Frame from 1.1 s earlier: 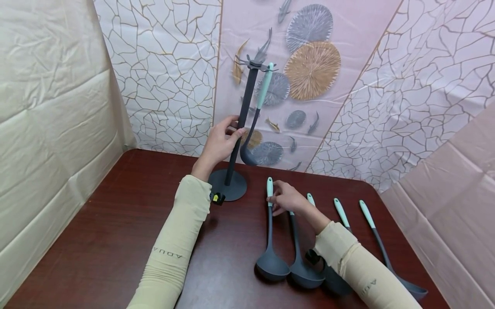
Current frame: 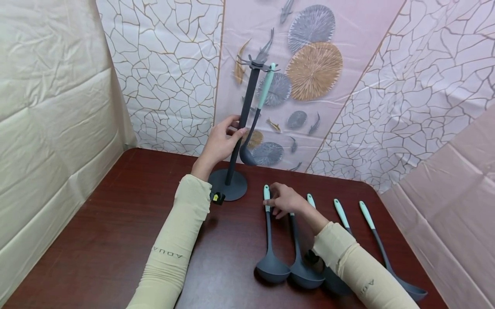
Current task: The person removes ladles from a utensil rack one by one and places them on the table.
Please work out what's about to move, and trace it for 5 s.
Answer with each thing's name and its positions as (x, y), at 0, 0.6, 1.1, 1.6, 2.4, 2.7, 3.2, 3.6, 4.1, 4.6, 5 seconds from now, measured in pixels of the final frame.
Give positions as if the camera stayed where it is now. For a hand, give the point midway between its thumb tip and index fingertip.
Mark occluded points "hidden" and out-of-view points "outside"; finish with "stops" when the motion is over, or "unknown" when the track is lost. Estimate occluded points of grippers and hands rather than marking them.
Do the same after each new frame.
grey ladle with mint handle: (256, 118) (256, 118) (256, 118) (256, 118) (256, 118) (256, 118) (256, 118) (257, 116) (259, 123) (264, 125) (262, 125)
right hand: (271, 192) (274, 154) (273, 139) (272, 131) (273, 107) (274, 98) (276, 88) (270, 89) (269, 94) stops

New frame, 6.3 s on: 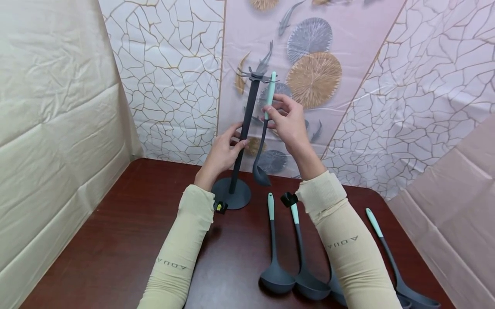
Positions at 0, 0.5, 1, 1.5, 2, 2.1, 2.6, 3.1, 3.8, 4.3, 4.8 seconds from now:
grey ladle with mint handle: (265, 131) (267, 131) (269, 129) (268, 137) (263, 154) (262, 157) (257, 171) (255, 183) (255, 190) (255, 196) (253, 204)
left hand: (252, 133) (252, 132) (251, 132) (250, 130) (245, 129) (245, 129) (244, 130) (244, 130) (243, 124) stops
right hand: (272, 102) (274, 102) (277, 101) (277, 108) (272, 122) (271, 124) (268, 138) (265, 146) (264, 154) (262, 161) (259, 166)

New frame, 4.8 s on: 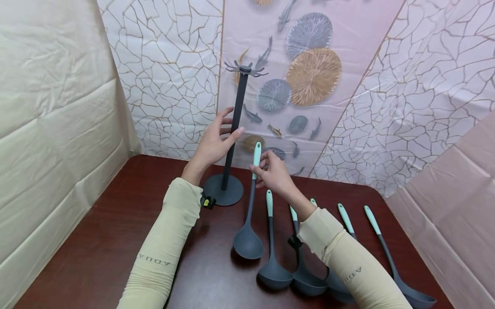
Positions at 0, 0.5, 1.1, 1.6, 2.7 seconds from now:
grey ladle with mint handle: (251, 201) (252, 209) (250, 219) (246, 226) hidden
right hand: (258, 163) (258, 172) (256, 182) (253, 189) unknown

